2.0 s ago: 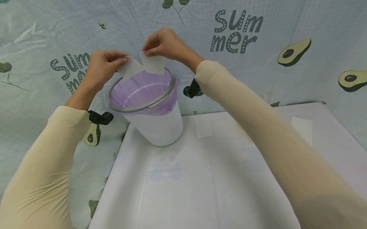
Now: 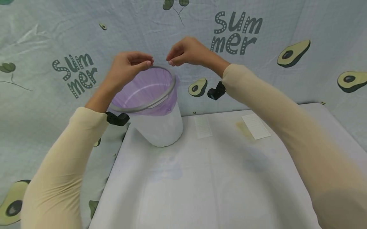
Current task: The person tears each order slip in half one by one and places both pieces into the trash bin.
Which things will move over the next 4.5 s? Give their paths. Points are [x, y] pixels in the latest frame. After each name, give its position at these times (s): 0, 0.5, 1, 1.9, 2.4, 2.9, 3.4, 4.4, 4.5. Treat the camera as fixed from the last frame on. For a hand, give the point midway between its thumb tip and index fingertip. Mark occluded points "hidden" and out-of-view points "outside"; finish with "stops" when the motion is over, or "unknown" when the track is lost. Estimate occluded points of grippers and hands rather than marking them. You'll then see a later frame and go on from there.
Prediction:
left hand: [150, 61] [165, 63] [168, 62] [186, 74] [196, 90] [209, 105] [220, 118] [237, 124] [238, 124]
right hand: [166, 61] [174, 65] [187, 67] [208, 78] [222, 79] [237, 97] [251, 116] [254, 129] [254, 129]

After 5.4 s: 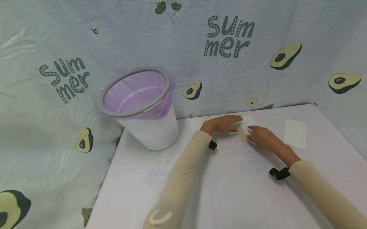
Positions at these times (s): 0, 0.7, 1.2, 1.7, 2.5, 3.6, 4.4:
right hand: [246, 132] [246, 134] [247, 132] [249, 131] [250, 130] [249, 128] [249, 124]

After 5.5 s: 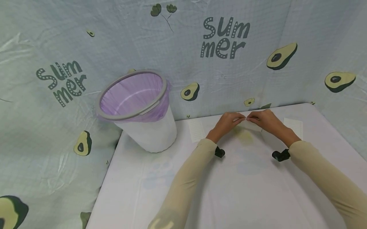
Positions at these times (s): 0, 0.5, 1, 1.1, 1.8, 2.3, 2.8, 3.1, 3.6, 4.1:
white order slip: [247, 124] [246, 123] [246, 121] [246, 121] [246, 119] [253, 119] [254, 117] [252, 117] stops
torn half of white order slip: hidden hidden hidden hidden hidden [231, 117] [225, 117] [222, 117] stops
left hand: [243, 119] [240, 115] [237, 114] [237, 114] [236, 111] [228, 111] [222, 109] stops
right hand: [245, 120] [245, 116] [245, 114] [246, 114] [248, 112] [251, 111] [251, 109] [249, 110] [248, 111] [245, 108]

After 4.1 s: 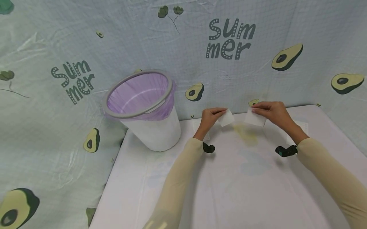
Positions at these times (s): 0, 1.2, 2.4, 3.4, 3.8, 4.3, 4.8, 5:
white order slip: [255, 118] [255, 120] [245, 116] [240, 114] [237, 114] [236, 114] [234, 112] [233, 112]
torn half of white order slip: [226, 118] [222, 120] [223, 115] [219, 115] [218, 115] [217, 115] stops
left hand: [224, 110] [223, 113] [223, 107] [219, 107] [219, 107] [218, 106] [215, 105] [215, 105]
right hand: [250, 110] [245, 114] [237, 108] [231, 108] [229, 106] [229, 105] [226, 104] [225, 104]

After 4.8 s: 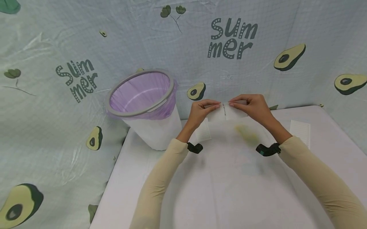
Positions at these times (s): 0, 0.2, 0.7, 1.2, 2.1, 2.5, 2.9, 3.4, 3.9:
white order slip: [236, 112] [235, 112] [233, 111] [233, 111] [231, 108] [229, 105] [225, 96] [217, 90] [207, 85]
torn half of white order slip: [216, 113] [216, 113] [215, 112] [213, 112] [207, 110] [201, 106] [193, 106] [177, 100] [159, 96]
left hand: [217, 105] [217, 104] [216, 103] [214, 103] [209, 100] [202, 98] [196, 97] [180, 92] [161, 87]
right hand: [228, 104] [227, 104] [226, 103] [225, 102] [223, 100] [221, 96] [218, 88] [207, 82] [198, 78]

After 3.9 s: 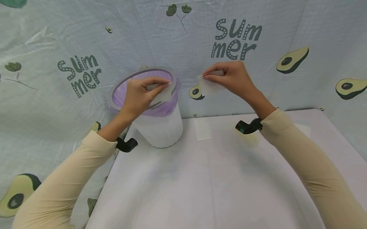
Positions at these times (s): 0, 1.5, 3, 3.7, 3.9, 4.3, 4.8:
white order slip: [210, 84] [164, 79] [155, 69] hidden hidden hidden hidden
torn half of white order slip: [163, 94] [135, 83] [130, 77] hidden hidden hidden hidden
left hand: [166, 84] [138, 73] [132, 64] [133, 65] [135, 66] [152, 71] [166, 76]
right hand: [202, 76] [152, 70] [141, 61] [143, 63] [146, 64] [158, 67] [169, 69]

